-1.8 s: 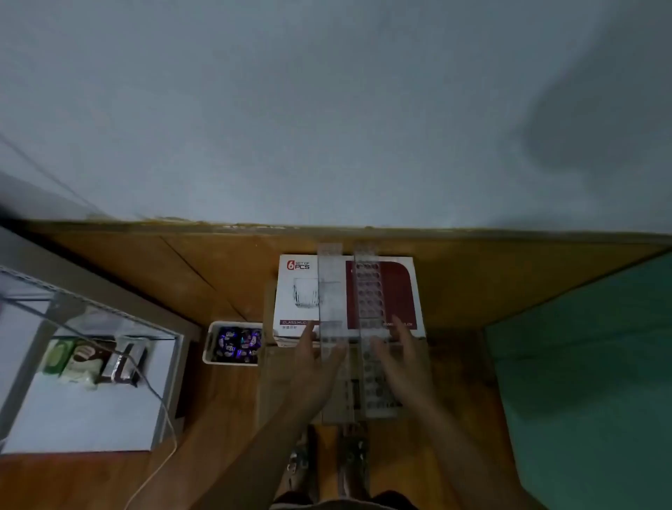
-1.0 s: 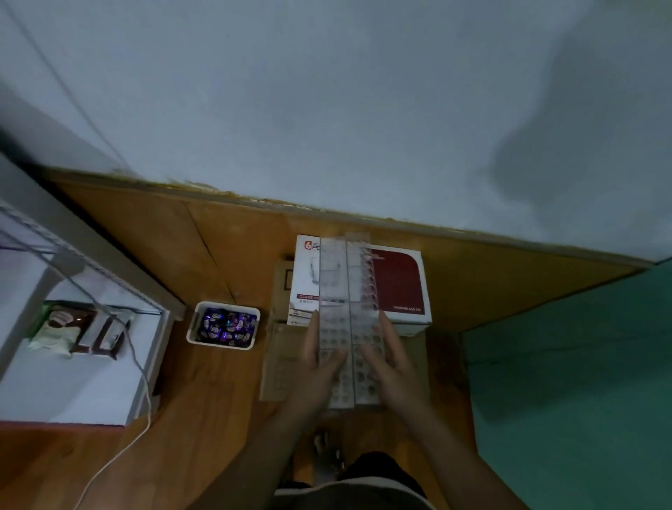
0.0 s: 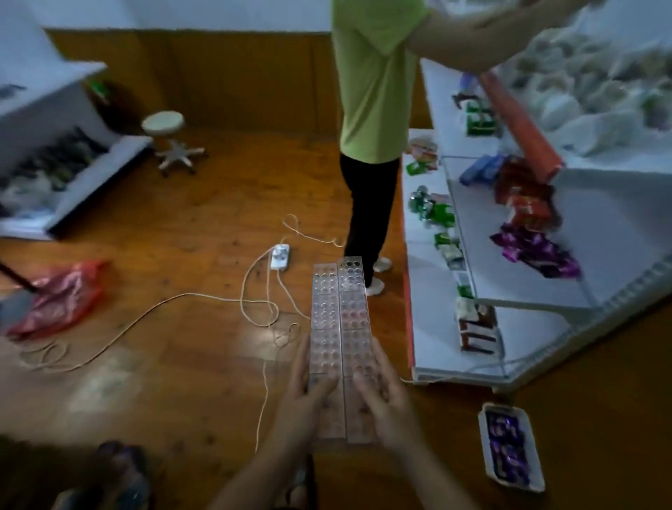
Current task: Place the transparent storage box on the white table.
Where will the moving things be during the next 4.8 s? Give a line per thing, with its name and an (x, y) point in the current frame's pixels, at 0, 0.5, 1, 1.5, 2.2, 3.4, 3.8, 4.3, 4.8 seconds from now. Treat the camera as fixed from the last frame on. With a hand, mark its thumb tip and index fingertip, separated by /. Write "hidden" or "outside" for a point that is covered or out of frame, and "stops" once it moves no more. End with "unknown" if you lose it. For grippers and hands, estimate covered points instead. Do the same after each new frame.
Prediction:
transparent pen storage box: (327, 347) (200, 268) (196, 192) (170, 152) (94, 113) (67, 70) (56, 64) stops
transparent pen storage box: (357, 345) (244, 266) (232, 190) (204, 156) (132, 123) (93, 79) (82, 70) (82, 72) (87, 79)
left hand: (335, 371)/(314, 331) (200, 269)/(174, 247) (200, 184)/(179, 173) (173, 139)/(153, 132) (95, 101)/(76, 95) (64, 58)/(55, 57) (51, 53)/(42, 50) (50, 54)/(45, 52) (55, 58)/(50, 49)
right hand: (354, 368)/(373, 336) (225, 262)/(226, 238) (221, 170)/(221, 152) (196, 131)/(193, 117) (117, 97)/(116, 87) (78, 53)/(81, 53) (64, 44)/(67, 45) (67, 50)/(66, 51) (68, 58)/(69, 62)

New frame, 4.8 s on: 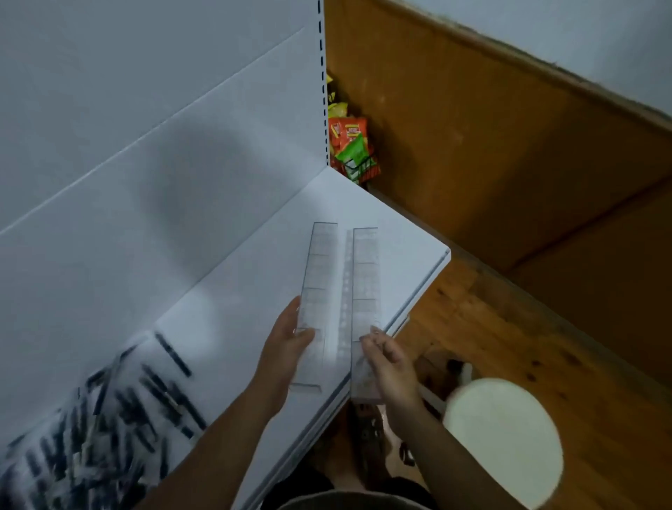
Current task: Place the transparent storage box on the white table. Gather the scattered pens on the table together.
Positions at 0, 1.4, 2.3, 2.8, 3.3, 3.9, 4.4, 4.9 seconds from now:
transparent pen storage box: (316, 303) (334, 252) (328, 247) stops
transparent pen storage box: (365, 312) (370, 282) (363, 275) stops
pile of black pens: (100, 442) (100, 442) (100, 442) (100, 442) (100, 442) outside outside outside
left hand: (314, 328)/(314, 297) (301, 276)/(305, 248) (257, 277)/(255, 265) (136, 456)/(137, 443) outside outside outside outside
right hand: (361, 338)/(357, 337) (339, 298)/(336, 293) (335, 310)/(360, 304) (253, 408)/(273, 382) outside/(124, 488) outside/(107, 485) outside outside

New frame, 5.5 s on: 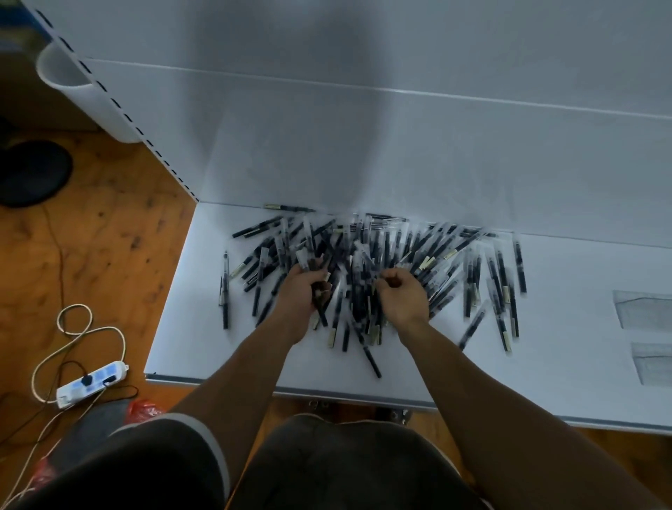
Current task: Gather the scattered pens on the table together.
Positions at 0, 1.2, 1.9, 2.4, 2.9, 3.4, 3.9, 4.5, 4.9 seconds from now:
pile of black pens: (368, 273) (358, 275) (364, 270) (364, 271) (369, 272) (400, 273) (427, 278) (455, 280) (476, 281)
left hand: (322, 274)/(324, 265) (283, 279)/(262, 260) (263, 226)/(257, 204) (260, 224)/(253, 221) (300, 277)/(277, 240) (360, 285)/(328, 248) (389, 287)/(356, 248) (420, 288)/(387, 250) (455, 292)/(418, 252)
right hand: (381, 275)/(380, 272) (346, 306)/(367, 278) (343, 305)/(369, 276) (344, 305)/(368, 277) (353, 304)/(369, 281) (376, 307)/(386, 284) (494, 306)/(515, 298) (515, 283)/(534, 274) (516, 283)/(534, 271)

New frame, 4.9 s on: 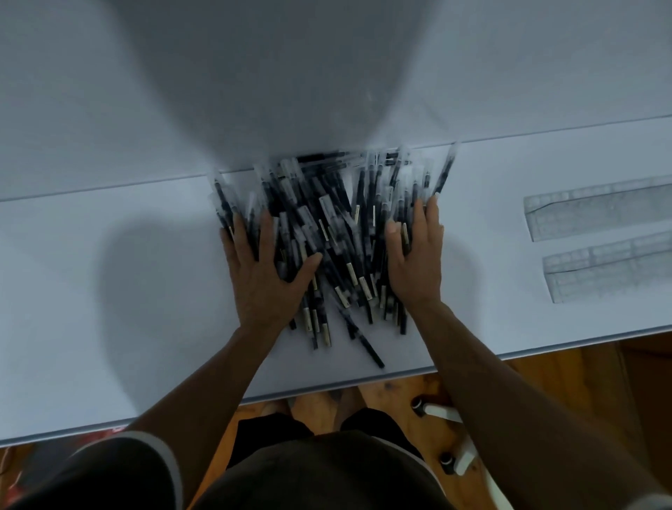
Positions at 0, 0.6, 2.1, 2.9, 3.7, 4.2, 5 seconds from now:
pile of black pens: (334, 237) (350, 231) (372, 232) (379, 228) (410, 225) (413, 228) (405, 226)
left hand: (316, 255)/(263, 212) (356, 243)/(303, 203) (381, 247)/(328, 200) (380, 224)/(322, 189) (430, 220)/(375, 183) (393, 217)/(337, 198) (375, 220)/(326, 204)
right hand: (394, 223)/(421, 199) (400, 223)/(427, 199) (402, 322)/(410, 332) (442, 203)/(456, 184) (459, 208)/(474, 184) (479, 222)/(487, 200) (489, 213)/(501, 195)

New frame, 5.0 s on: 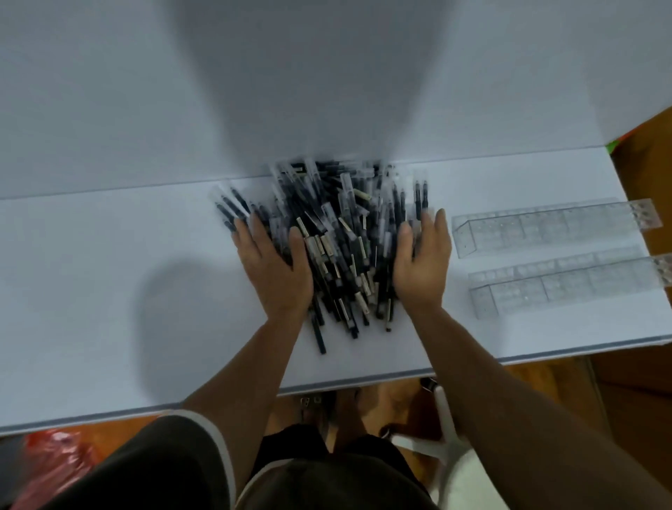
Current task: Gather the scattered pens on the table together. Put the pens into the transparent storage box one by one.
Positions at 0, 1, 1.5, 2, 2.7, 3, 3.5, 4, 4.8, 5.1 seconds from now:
pile of black pens: (336, 240) (334, 240) (335, 246) (334, 261) stops
black pen with clear cap: hidden hidden hidden hidden hidden (419, 285) (421, 286) (490, 274) (606, 204) (542, 199)
black pen with clear cap: hidden hidden hidden hidden hidden hidden (314, 241) (350, 184) (484, 173) (484, 200)
left hand: (294, 230)/(253, 215) (303, 217)/(265, 199) (292, 239)/(255, 219) (328, 271)/(305, 250) (342, 226)/(307, 200) (338, 223)/(310, 219) (296, 229)/(310, 235) (329, 219)/(338, 228) (458, 208)/(483, 219) (463, 226)/(489, 229)
right hand: (406, 227)/(424, 212) (380, 220)/(399, 198) (397, 260)/(412, 238) (406, 290)/(413, 282) (406, 283)/(415, 288) (412, 281)/(416, 285) (414, 282)/(415, 285) (475, 284)/(478, 281) (592, 201)/(587, 202) (535, 193)/(527, 195)

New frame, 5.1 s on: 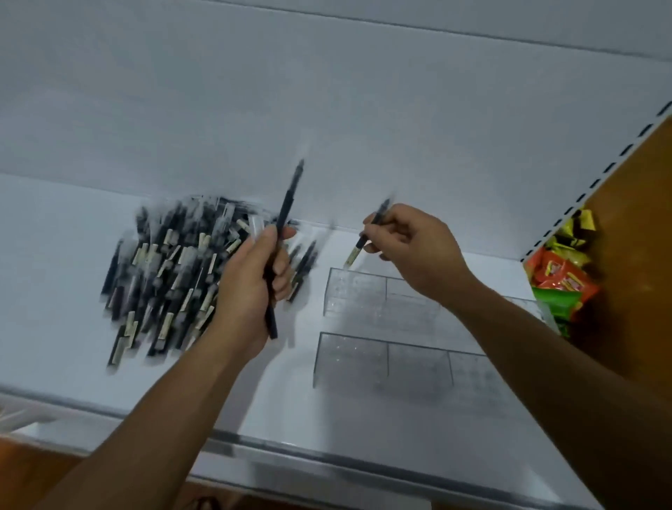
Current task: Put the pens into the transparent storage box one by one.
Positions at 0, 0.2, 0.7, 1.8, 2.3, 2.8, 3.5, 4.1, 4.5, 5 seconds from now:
black pen with clear cap: (370, 230) (362, 255) (341, 281) (328, 303) stops
black pen with clear cap: (289, 200) (294, 234) (297, 251) (331, 243) (361, 262) (364, 269) (358, 270) (343, 304) stops
black pen with clear cap: (267, 289) (277, 304) (282, 306) (289, 288) (287, 283) (310, 279) (298, 270) (318, 279) (384, 260) (386, 245)
left hand: (272, 227)/(295, 235) (280, 247)/(304, 252) (282, 249)/(306, 256) (302, 237)/(325, 252) (303, 242)/(325, 251) (352, 305)/(341, 277) (344, 282)/(329, 260) (368, 311)/(339, 281) (349, 309)/(331, 258) (352, 286)/(343, 255)
right hand: (368, 227)/(367, 232) (359, 244)/(363, 247) (336, 266)/(354, 268) (352, 256)/(353, 249) (384, 230)/(380, 229) (368, 241)/(375, 250) (360, 245)/(370, 256) (332, 259)/(339, 259) (434, 210)/(441, 222) (408, 197)/(422, 208)

